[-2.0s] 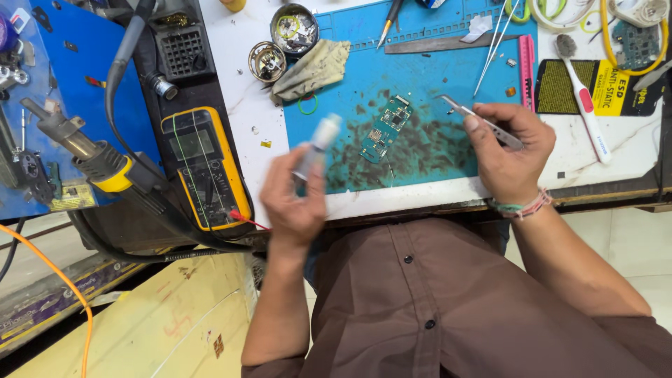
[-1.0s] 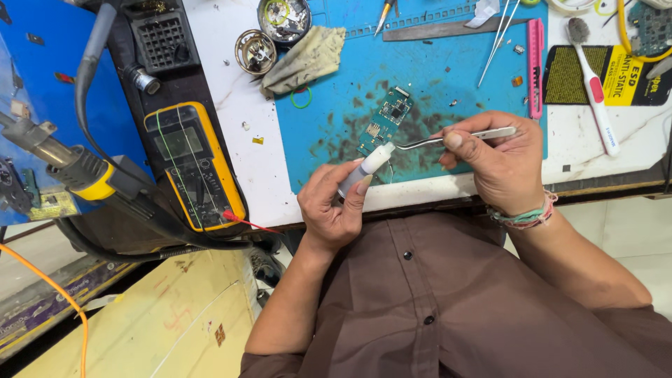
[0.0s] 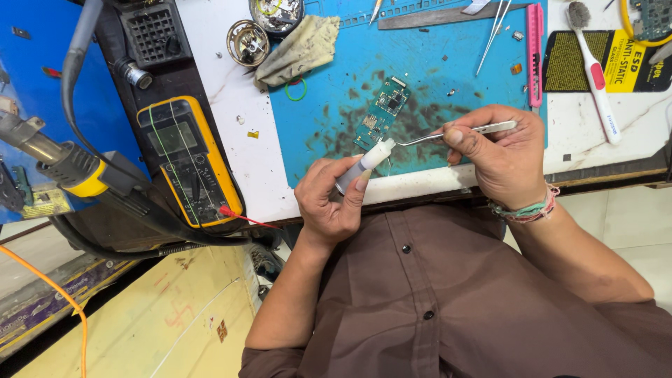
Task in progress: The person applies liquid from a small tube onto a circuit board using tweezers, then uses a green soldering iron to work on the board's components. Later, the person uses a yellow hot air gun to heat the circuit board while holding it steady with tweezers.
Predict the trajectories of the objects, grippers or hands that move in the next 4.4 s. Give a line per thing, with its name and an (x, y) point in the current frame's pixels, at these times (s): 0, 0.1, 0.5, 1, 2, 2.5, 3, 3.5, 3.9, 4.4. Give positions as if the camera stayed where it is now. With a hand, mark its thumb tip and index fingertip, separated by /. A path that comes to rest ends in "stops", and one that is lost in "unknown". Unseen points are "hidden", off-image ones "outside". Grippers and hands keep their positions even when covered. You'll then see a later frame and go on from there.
small white tube: (364, 166) (364, 166) (365, 166) (365, 165) (309, 124) (303, 114) stops
curved metal tweezers: (459, 133) (459, 134) (459, 136) (456, 135) (452, 125) (436, 116) (429, 107) (424, 103) stops
left hand: (365, 173)/(357, 158) (366, 175)/(357, 158) (368, 177)/(358, 159) (368, 175)/(358, 157) (313, 140)/(295, 123) (385, 149)/(363, 126) (387, 142)/(362, 120) stops
right hand: (453, 133)/(453, 129) (453, 133)/(453, 131) (455, 136)/(453, 132) (453, 134)/(453, 132) (444, 127)/(449, 119) (430, 116)/(435, 104) (429, 109)/(434, 105) (427, 113)/(430, 104) stops

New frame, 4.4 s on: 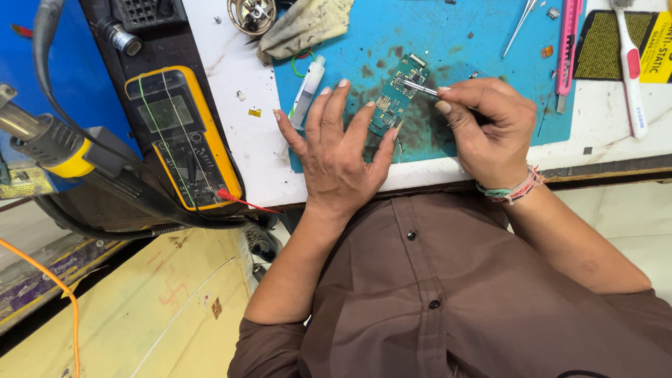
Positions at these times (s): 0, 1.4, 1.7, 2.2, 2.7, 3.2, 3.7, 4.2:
small white tube: (307, 93) (307, 93) (297, 122) (376, 108) (385, 97) (391, 94) hidden hidden
curved metal tweezers: (439, 94) (468, 94) (476, 96) (485, 93) stops
green circuit board: (399, 93) (404, 108) stops
left hand: (395, 132)/(370, 109) (323, 126)/(280, 104) (308, 141)/(285, 128) (395, 124)/(385, 103) (403, 120)/(388, 107) (404, 114)/(392, 103) (412, 105)/(394, 86) (414, 94)/(398, 80)
right hand: (441, 101)/(446, 93) (475, 105)/(475, 91) (472, 110)/(483, 91) (484, 105)/(492, 87) stops

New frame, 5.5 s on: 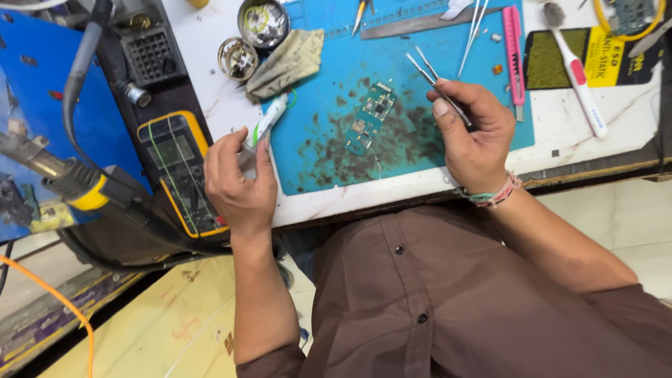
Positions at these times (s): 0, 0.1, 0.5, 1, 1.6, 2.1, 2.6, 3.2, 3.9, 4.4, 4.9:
curved metal tweezers: (441, 92) (448, 78) (418, 31) stops
green circuit board: (370, 119) (370, 119) (370, 119) (359, 101) (357, 93) (356, 91) (358, 91) (358, 92) (358, 92) (357, 93) hidden
left hand: (261, 141)/(242, 131) (260, 144)/(239, 134) (347, 161)/(326, 143) (365, 140)/(348, 122) (362, 131)/(345, 113) stops
right hand: (437, 103)/(439, 85) (436, 101)/(440, 80) (458, 87)/(469, 60) (494, 71)/(505, 46) (431, 122)/(438, 111) (421, 124)/(428, 113) stops

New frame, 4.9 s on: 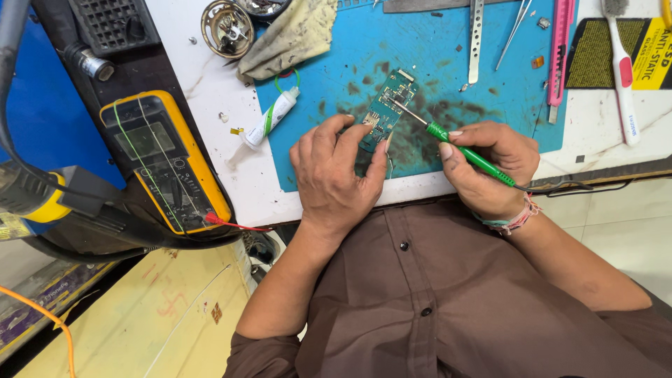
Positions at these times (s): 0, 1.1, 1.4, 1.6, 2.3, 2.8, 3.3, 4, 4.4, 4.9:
green circuit board: hidden (386, 109) (384, 108) (386, 108) (386, 108) (386, 109) (365, 125) (370, 110) stops
green soldering iron: (455, 144) (455, 145) (455, 145) (457, 142) (458, 141) (468, 140) (465, 147) (455, 169) (450, 166) (449, 167)
right hand: (447, 145)/(456, 136) (446, 145)/(455, 138) (446, 144)/(455, 138) (448, 144)/(455, 136) (448, 142)/(456, 134) (461, 142)/(472, 135) (457, 148)/(467, 139) (441, 161)/(455, 157) (434, 159)/(449, 156) (433, 161)/(447, 156)

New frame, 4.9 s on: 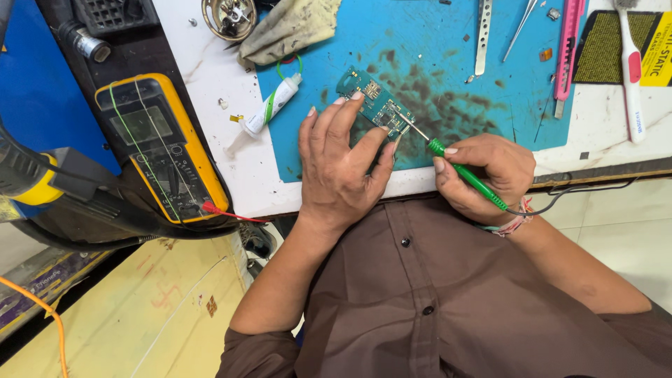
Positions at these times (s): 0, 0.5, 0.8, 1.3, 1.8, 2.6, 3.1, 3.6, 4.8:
green soldering iron: (455, 163) (453, 164) (454, 163) (508, 114) (466, 79) (493, 96) (455, 161) stops
right hand: (438, 156)/(453, 152) (437, 156)/(454, 152) (438, 156)/(452, 153) (497, 109)/(512, 103) (453, 80)/(460, 72) (484, 92)/(494, 86) (443, 155)/(458, 149) stops

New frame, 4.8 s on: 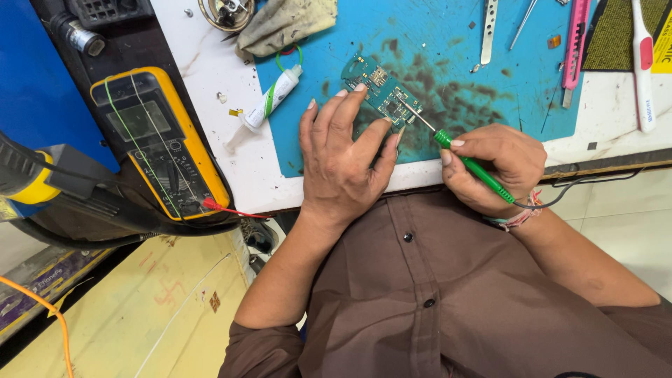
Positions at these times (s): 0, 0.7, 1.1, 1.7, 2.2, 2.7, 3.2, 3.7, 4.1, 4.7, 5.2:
green circuit board: hidden hidden (384, 90) (393, 84) (400, 79) stops
green soldering iron: (460, 154) (462, 153) (481, 137) (467, 148) (464, 156) stops
right hand: (446, 149)/(461, 143) (450, 148)/(463, 142) (456, 143)/(461, 128) (447, 171)/(450, 135) (451, 151)/(465, 144) (447, 151)/(461, 144) stops

